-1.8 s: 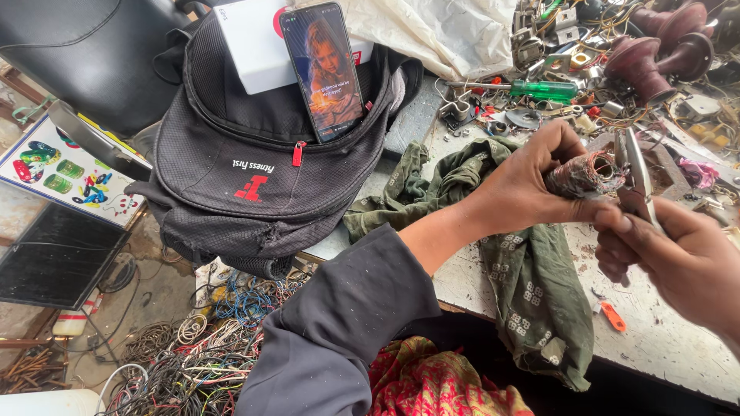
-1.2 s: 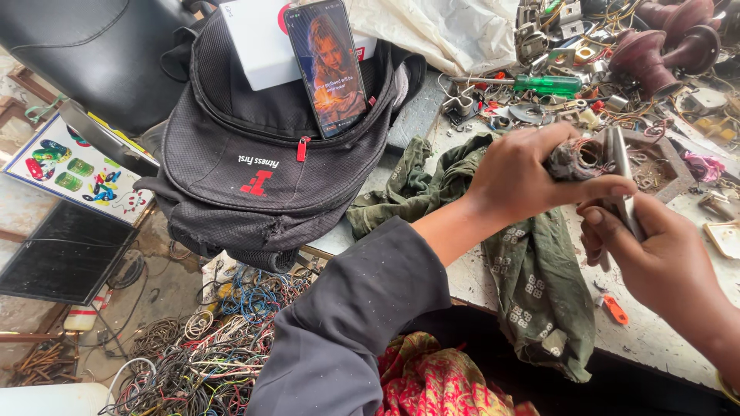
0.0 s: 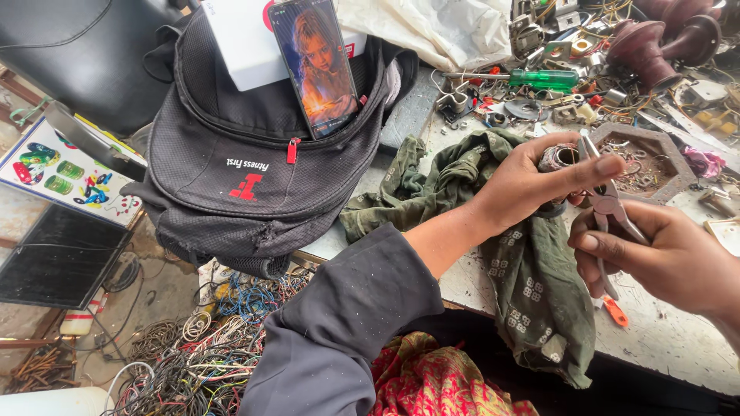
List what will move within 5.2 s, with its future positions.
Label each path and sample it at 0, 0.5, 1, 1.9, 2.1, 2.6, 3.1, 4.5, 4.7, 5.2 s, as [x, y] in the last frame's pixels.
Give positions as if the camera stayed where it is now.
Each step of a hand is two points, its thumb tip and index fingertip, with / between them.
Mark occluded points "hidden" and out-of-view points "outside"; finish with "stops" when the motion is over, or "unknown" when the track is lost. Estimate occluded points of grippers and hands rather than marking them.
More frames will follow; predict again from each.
cylindrical copper wire coil: [556, 173] [531, 148] [540, 154] [565, 141] [557, 152] [550, 177] [541, 152] [539, 169] [540, 172] [521, 145]
metal pliers: [606, 205] [588, 157] [606, 164] [612, 171] [603, 180] [599, 220] [604, 160] [590, 222] [590, 227] [603, 176]
left hand: [607, 172]/[598, 169] [577, 133]/[572, 142] [589, 155]/[560, 159] [600, 161]/[567, 118] [597, 153]/[577, 146] [595, 179]/[593, 182] [591, 150]/[577, 145] [589, 172]/[582, 177] [587, 174]/[585, 178] [569, 134]/[556, 148]
right hand: [589, 238]/[583, 241] [603, 195]/[628, 154] [617, 188]/[631, 161] [593, 207]/[594, 204] [584, 210]/[586, 221] [601, 251]/[584, 282] [610, 195]/[624, 131] [619, 229]/[585, 279] [626, 236]/[596, 293] [593, 203]/[621, 171]

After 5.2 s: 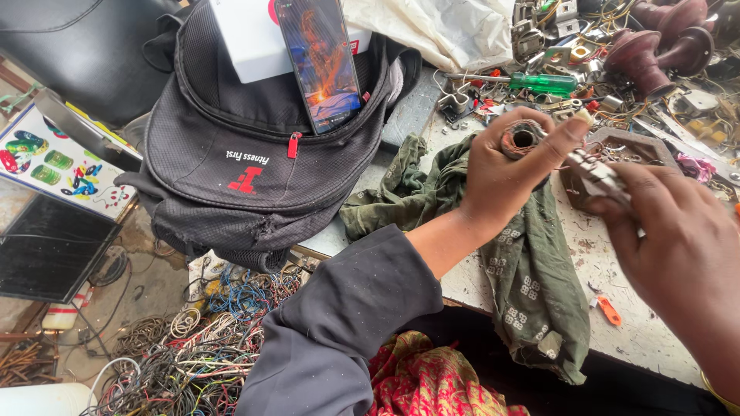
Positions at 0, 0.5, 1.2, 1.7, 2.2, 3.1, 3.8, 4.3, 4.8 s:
cylindrical copper wire coil: [523, 143] [521, 159] [512, 142] [508, 140] [534, 171] [512, 134] [499, 145] [497, 141] [501, 145]
metal pliers: [601, 177] [586, 208] [570, 190] [587, 166] [581, 201] [568, 175] [545, 176] [565, 151] [543, 162]
left hand: [571, 133]/[556, 148] [564, 148]/[563, 156] [554, 127]/[538, 139] [556, 120]/[522, 146] [550, 124]/[571, 133] [541, 106]/[541, 112] [522, 109]/[519, 120] [520, 94]/[514, 105] [511, 93]/[514, 105]
right hand: [591, 202]/[619, 172] [612, 216]/[577, 250] [559, 247]/[593, 185] [605, 198]/[612, 157] [606, 204]/[567, 233] [565, 221]/[593, 166] [577, 179]/[543, 225] [565, 183]/[586, 141] [569, 187]/[550, 189]

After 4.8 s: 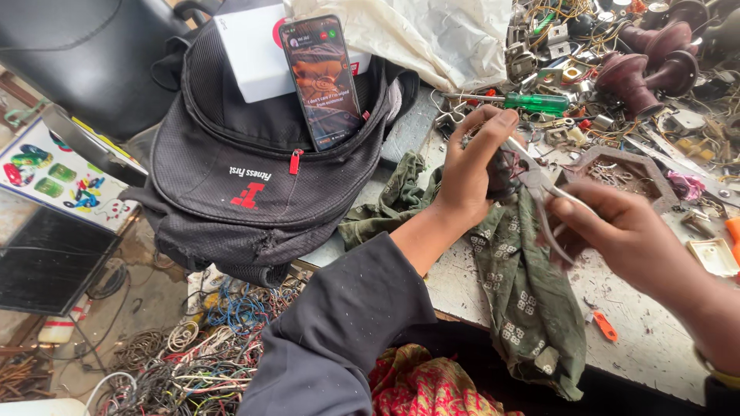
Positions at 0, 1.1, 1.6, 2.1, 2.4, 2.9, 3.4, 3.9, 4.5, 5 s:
cylindrical copper wire coil: [497, 164] [504, 155] [504, 155] [504, 155] [504, 155] [504, 155] [516, 155] [499, 139] [511, 132] [513, 123]
metal pliers: [538, 183] [574, 161] [562, 163] [564, 161] [565, 162] [562, 162] [574, 162] [563, 182] [581, 175] [603, 146]
left hand: [506, 117]/[509, 128] [498, 88]/[470, 53] [432, 61]/[371, 17] [461, 86]/[397, 29] [489, 108]/[421, 43] [466, 96]/[395, 42] [530, 118]/[500, 71] [528, 125]/[518, 120] [543, 126]/[531, 112] [549, 125]/[534, 103]
right hand: [563, 207]/[545, 208] [587, 182]/[573, 196] [579, 184]/[569, 195] [580, 179]/[567, 194] [579, 177]/[569, 197] [577, 178]/[567, 194] [582, 182]/[586, 167] [580, 198]/[556, 198] [602, 182]/[577, 185] [635, 159]/[623, 148]

